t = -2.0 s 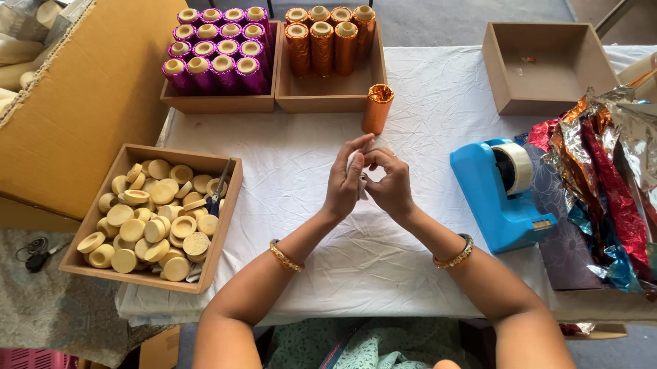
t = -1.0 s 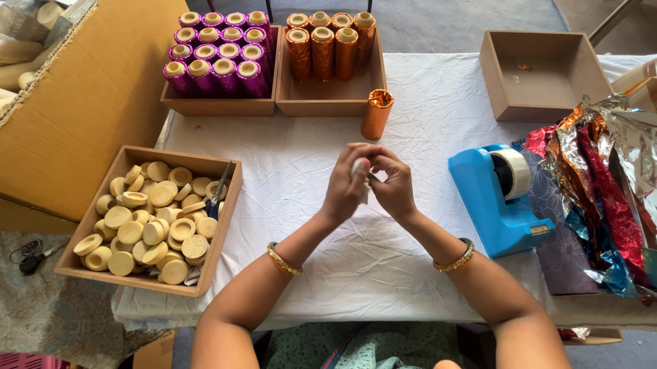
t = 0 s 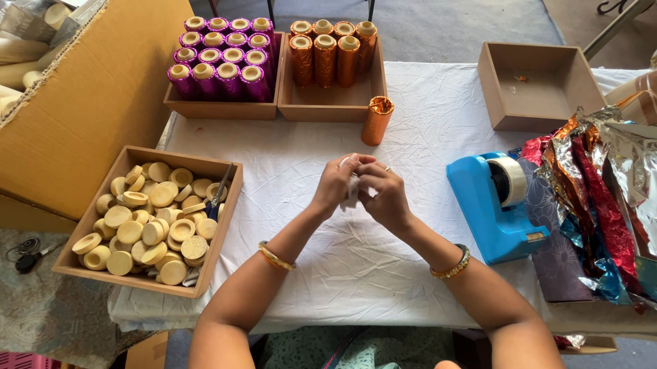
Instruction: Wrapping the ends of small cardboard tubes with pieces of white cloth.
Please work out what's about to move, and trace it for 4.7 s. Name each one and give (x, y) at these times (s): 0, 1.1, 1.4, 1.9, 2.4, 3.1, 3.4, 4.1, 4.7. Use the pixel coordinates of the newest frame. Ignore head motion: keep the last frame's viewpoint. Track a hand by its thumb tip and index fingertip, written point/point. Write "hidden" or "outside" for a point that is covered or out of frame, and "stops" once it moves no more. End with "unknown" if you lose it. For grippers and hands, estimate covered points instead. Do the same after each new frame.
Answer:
small white cloth: (351, 190) (351, 183) (352, 168) (354, 169) (354, 171) (357, 170) (363, 160) (360, 172) (358, 171)
round cream tube cap: hidden (353, 169) (373, 156) (370, 155) (372, 156) (374, 152) (372, 154) (374, 150) (369, 154)
left hand: (356, 155)/(372, 162) (347, 150)/(368, 139) (342, 147)/(351, 134) (363, 166)/(362, 158) (368, 164)/(361, 158) (367, 159)/(371, 157) (366, 170)/(370, 159) (369, 163)/(370, 156) (366, 162)/(364, 154)
right hand: (355, 187)/(356, 184) (353, 183)/(354, 160) (367, 165)/(374, 144) (376, 157)/(367, 153) (370, 168)/(372, 148) (371, 163)/(375, 142) (380, 156)/(368, 152) (375, 158)/(373, 142) (369, 164)/(367, 145)

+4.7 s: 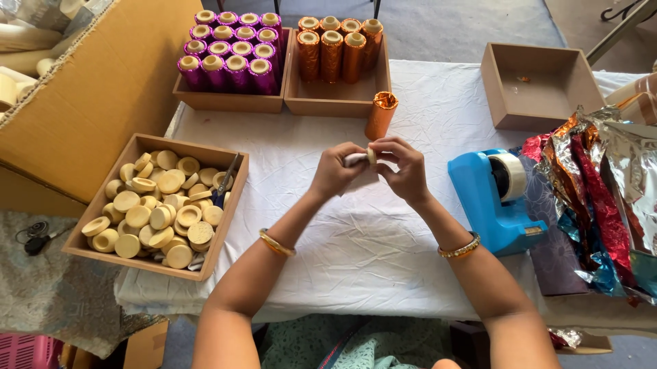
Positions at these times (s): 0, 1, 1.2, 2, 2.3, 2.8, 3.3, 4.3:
small white cloth: (359, 172) (343, 161) (349, 164) (355, 165) (357, 164) (349, 162) stops
left hand: (367, 164)/(366, 156) (336, 134)/(347, 132) (343, 138)/(354, 136) (350, 137)/(363, 137) (352, 137)/(363, 136) (342, 135)/(355, 134) (338, 135)/(361, 131) (345, 142)/(356, 139)
right hand: (371, 166)/(370, 146) (380, 263)/(369, 258) (386, 367)/outside (381, 354)/(373, 351) (374, 327)/(367, 323) (348, 344)/(352, 345) (355, 163)/(345, 154) (345, 158)/(343, 152)

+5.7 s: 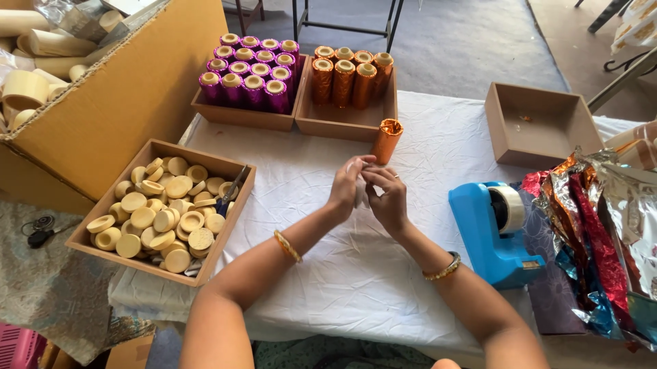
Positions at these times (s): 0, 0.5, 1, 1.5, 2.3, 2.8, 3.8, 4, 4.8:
small white cloth: (360, 189) (367, 186) (377, 190) (374, 187) (376, 191) (366, 177) (375, 182) (368, 183) (367, 180)
left hand: (357, 159)/(373, 159) (365, 160)/(380, 160) (378, 170)/(388, 159) (380, 175)/(387, 161) (372, 174)/(376, 152) (358, 159)/(381, 151) (374, 174)/(379, 156) (365, 167)/(378, 162) (360, 164)/(371, 168)
right hand: (367, 182)/(362, 171) (371, 189)/(368, 177) (375, 188)/(374, 179) (369, 186)/(368, 182) (371, 184)/(374, 182) (365, 189)/(367, 185) (371, 181)/(374, 176) (367, 195)/(369, 186) (369, 184)/(366, 167)

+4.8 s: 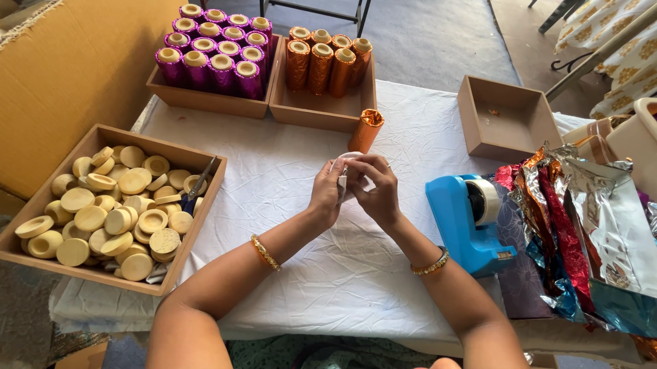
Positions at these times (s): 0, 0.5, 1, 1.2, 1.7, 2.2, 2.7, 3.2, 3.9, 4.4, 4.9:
small white cloth: (346, 175) (348, 173) (356, 161) (353, 161) (344, 170) stops
round cream tube cap: hidden (359, 161) (361, 161) (362, 160) (385, 120) (368, 114) (368, 113) (368, 112) (373, 115) stops
left hand: (339, 158)/(350, 162) (350, 162)/(357, 164) (349, 172)/(356, 168) (356, 167)/(358, 163) (350, 162)/(353, 167) stops
right hand: (349, 179)/(347, 162) (355, 170)/(360, 153) (371, 160)/(356, 164) (360, 168)/(361, 155) (382, 125)/(390, 120) (370, 116)/(372, 107) (369, 117)/(369, 109) (369, 121)/(369, 107) (359, 135)/(385, 98) (358, 139)/(374, 111) (362, 135)/(376, 108)

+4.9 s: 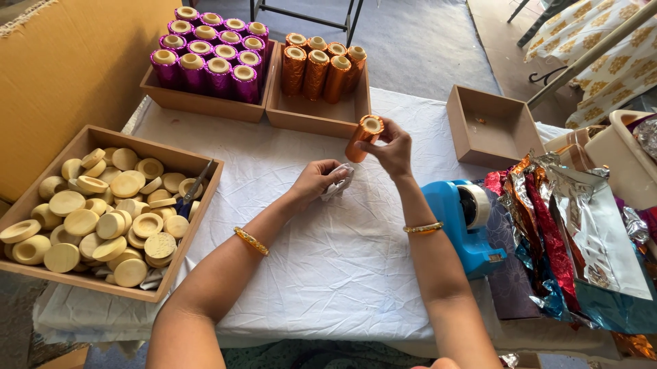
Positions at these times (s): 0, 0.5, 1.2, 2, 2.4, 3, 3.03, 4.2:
orange foil-wrapped tube: (363, 138) (364, 82) (355, 85) (356, 85) (354, 86) (354, 83) (354, 83) (355, 94)
round cream tube cap: (372, 124) (372, 65) (361, 67) (361, 70) (360, 70) (359, 67) (359, 67) (362, 78)
right hand: (357, 144)/(370, 118) (354, 83)/(371, 61) (347, 87)/(362, 63) (347, 94)/(364, 66) (347, 95)/(364, 67) (346, 94)/(368, 63) (346, 94)/(368, 64) outside

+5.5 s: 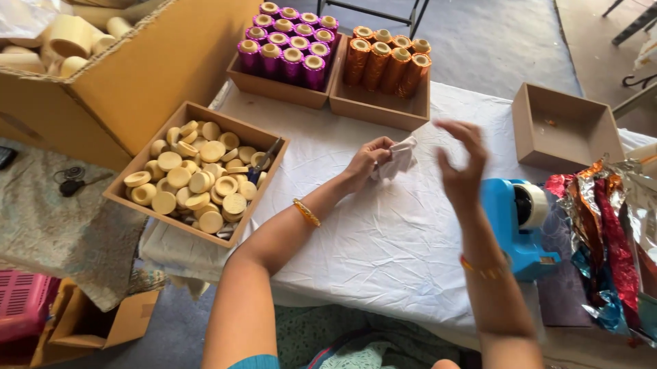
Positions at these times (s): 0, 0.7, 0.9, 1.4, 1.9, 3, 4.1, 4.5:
small white cloth: (396, 159) (370, 168) (371, 170) (371, 170) (375, 171) (348, 169) (343, 171) (348, 169)
left hand: (389, 153)/(396, 151) (339, 136)/(355, 130) (361, 140)/(369, 141) (369, 141)/(367, 137) (365, 157)/(378, 140) (321, 142)/(332, 146) (355, 124)/(353, 122) (344, 141)/(339, 140)
right hand: (434, 146)/(441, 122) (408, 165)/(395, 159) (392, 159)/(388, 156) (388, 167)/(383, 154) (382, 161)/(389, 146) (363, 168)/(362, 160) (344, 153)/(341, 150) (362, 156)/(369, 136)

